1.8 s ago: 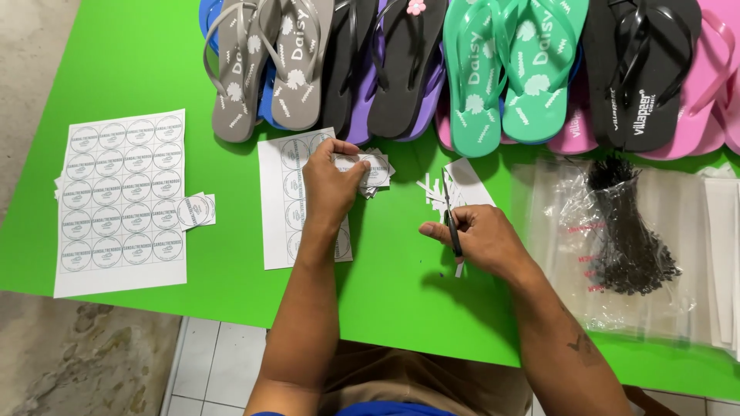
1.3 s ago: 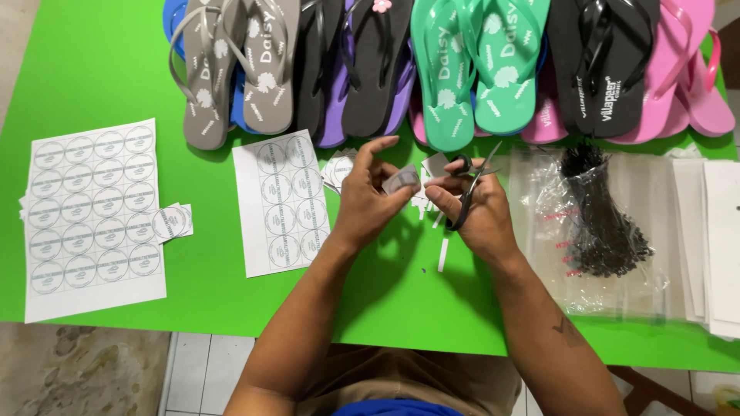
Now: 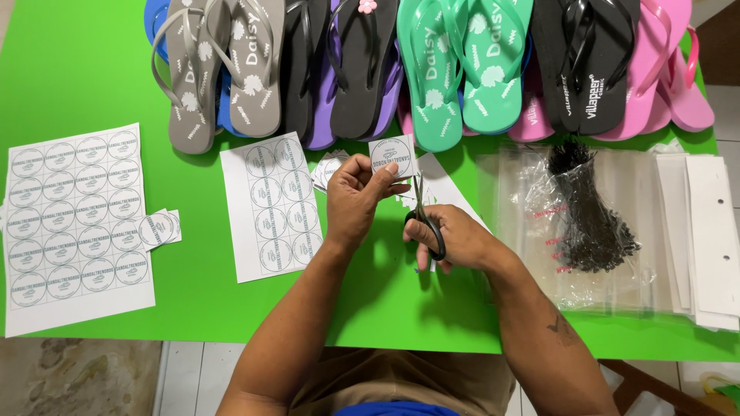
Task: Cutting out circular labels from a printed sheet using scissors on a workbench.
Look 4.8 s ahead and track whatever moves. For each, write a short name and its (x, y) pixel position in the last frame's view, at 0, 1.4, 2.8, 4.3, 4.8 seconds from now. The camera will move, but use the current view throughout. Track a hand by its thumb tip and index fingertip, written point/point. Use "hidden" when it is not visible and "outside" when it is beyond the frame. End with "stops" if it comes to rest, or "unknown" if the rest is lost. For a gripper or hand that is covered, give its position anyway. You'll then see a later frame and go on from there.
small printed paper label piece: (393, 157) (402, 164) (399, 160) (394, 172) (394, 171)
left hand: (392, 166)/(384, 175) (405, 170)/(393, 183) (401, 168)/(392, 179) (404, 168)/(399, 172) (403, 168)/(398, 171)

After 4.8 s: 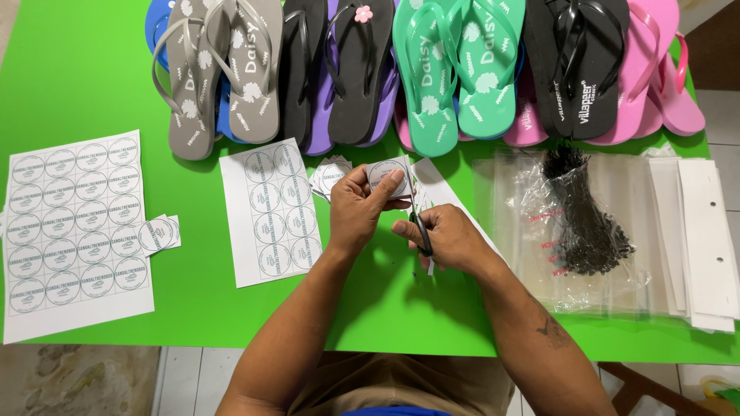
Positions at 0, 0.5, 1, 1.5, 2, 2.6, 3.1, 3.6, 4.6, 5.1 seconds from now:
black-handled scissors: (417, 220) (419, 217) (419, 218) (416, 220) (419, 219) (419, 218) (419, 216) (438, 192) (448, 190) (469, 177)
small printed paper label piece: (390, 177) (393, 180) (393, 179) (390, 184) (395, 189) (393, 188) (393, 187) (365, 174) (391, 207) (403, 222)
left hand: (399, 174)/(395, 176) (405, 176)/(400, 179) (405, 175)/(400, 178) (400, 173)/(395, 177) (406, 180)/(399, 183) (405, 179)/(399, 182) (403, 178)/(398, 181) (369, 162)/(364, 163) (359, 162)/(352, 161) (350, 164)/(345, 161)
right hand: (390, 224)/(413, 250) (392, 222)/(413, 247) (392, 221)/(414, 247) (390, 224)/(412, 249) (392, 223)/(411, 246) (391, 220)/(412, 247) (393, 212)/(411, 246) (442, 177)/(403, 208) (487, 169)/(416, 219) (498, 164)/(432, 195)

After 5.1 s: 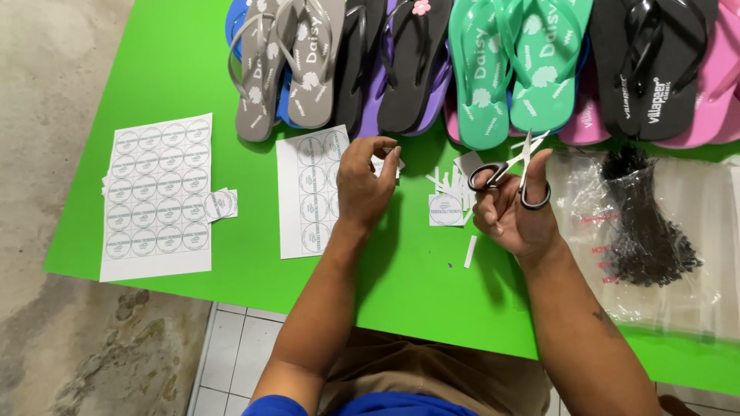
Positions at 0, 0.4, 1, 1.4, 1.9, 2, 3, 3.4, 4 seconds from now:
black-handled scissors: (517, 169) (536, 163) (522, 166) (517, 172) (505, 174) (497, 177) (488, 180) (496, 177) (549, 164)
small printed paper label piece: (445, 209) (448, 208) (384, 162) (377, 163) (377, 163) (377, 163) (377, 163) hidden hidden
partial sheet of eight circular labels: (313, 192) (313, 192) (313, 192) (313, 192) (313, 192) (313, 192) (317, 206) (341, 195) (471, 109)
gray Daisy flip-flop: (259, 69) (259, 69) (259, 69) (259, 69) (259, 69) (249, 78) stops
left hand: (398, 149)/(393, 146) (444, 217)/(431, 191) (386, 167)/(369, 153) (401, 161)/(367, 131) (298, 149)/(254, 143) (303, 151)/(260, 149) (306, 182)/(286, 181) (320, 175)/(296, 131) (409, 141)/(421, 144)
right hand: (549, 157)/(476, 185) (568, 153)/(492, 170) (545, 150)/(477, 176) (543, 158)/(488, 194) (544, 174)/(461, 193) (531, 181)/(456, 199) (502, 180)/(449, 202) (502, 179)/(450, 178) (507, 151)/(537, 151)

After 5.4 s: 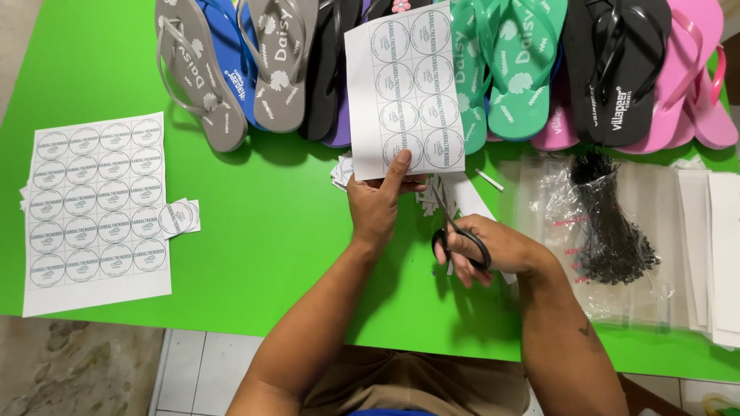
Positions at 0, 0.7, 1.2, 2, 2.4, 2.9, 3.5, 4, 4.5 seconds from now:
black-handled scissors: (451, 226) (448, 218) (448, 218) (447, 216) (444, 215) (444, 215) (452, 215) (562, 172) (563, 188)
partial sheet of eight circular labels: (405, 92) (428, 110) (428, 111) (427, 111) (426, 111) (426, 111) (391, 102) (444, 161) (449, 144)
left hand: (406, 152)/(404, 156) (431, 169)/(425, 169) (430, 168)/(424, 169) (431, 166)/(424, 167) (430, 165)/(424, 169) (430, 165)/(424, 169) (357, 147)/(347, 144) (347, 139)/(381, 133) (461, 259)/(454, 210)
right hand: (441, 233)/(446, 264) (422, 214)/(433, 269) (418, 215)/(433, 269) (418, 211)/(432, 267) (421, 212)/(428, 252) (420, 214)/(430, 255) (437, 222)/(425, 228) (519, 160)/(546, 161) (524, 163)/(555, 177)

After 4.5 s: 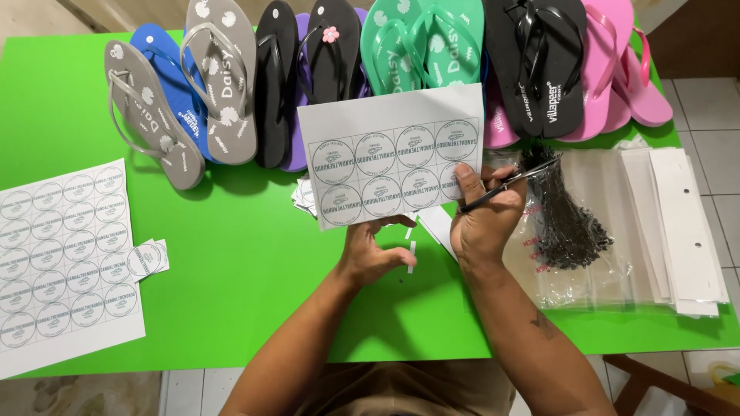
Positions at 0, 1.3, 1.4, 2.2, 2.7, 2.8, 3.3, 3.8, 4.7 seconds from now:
black-handled scissors: (504, 185) (402, 230) (402, 231) (401, 228) stops
partial sheet of eight circular labels: (394, 156) (340, 161) (338, 162) (339, 163) (336, 161) (336, 160) (335, 160) (334, 161) (339, 156)
left hand: (418, 266)/(411, 218) (380, 182)/(381, 180) (376, 180)/(379, 178) (375, 179)/(377, 175) (372, 178)/(375, 174) (371, 179)/(372, 173) (367, 181)/(367, 175) (367, 183)/(369, 181) (375, 174)/(378, 171)
right hand: (465, 166)/(496, 175) (382, 236)/(394, 258) (381, 236)/(393, 259) (377, 232)/(394, 262) (376, 231)/(395, 262) (375, 232)/(396, 263) (374, 232)/(398, 261) stops

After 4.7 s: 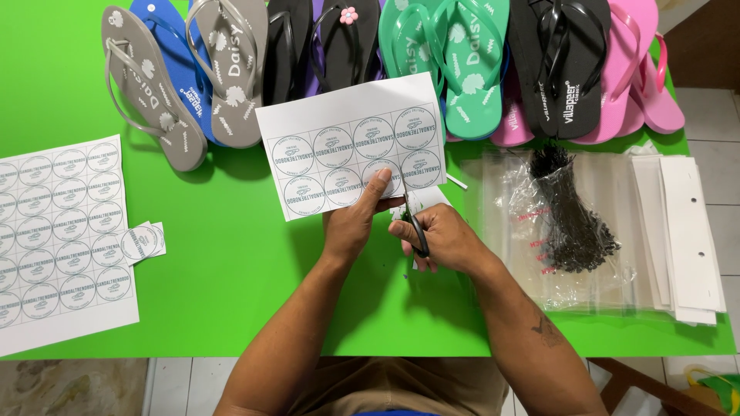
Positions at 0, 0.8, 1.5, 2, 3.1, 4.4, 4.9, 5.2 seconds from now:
black-handled scissors: (413, 221) (410, 219) (415, 217) (415, 217) (416, 214) (424, 213) (429, 210) (429, 208)
partial sheet of eight circular labels: (354, 146) (353, 149) (361, 151) (358, 152) (363, 153) (383, 149) stops
left hand: (392, 167)/(391, 164) (399, 152)/(391, 172) (403, 163)/(401, 177) (402, 163)/(398, 180) (406, 175)/(402, 177) (382, 181)/(369, 166) (400, 181)/(392, 184) (401, 175)/(393, 180)
right hand: (387, 223)/(407, 254) (384, 226)/(406, 257) (388, 217)/(404, 251) (388, 219)/(405, 253) (390, 214)/(406, 249) (395, 210)/(408, 236) (403, 203)/(404, 233) (405, 202)/(406, 235)

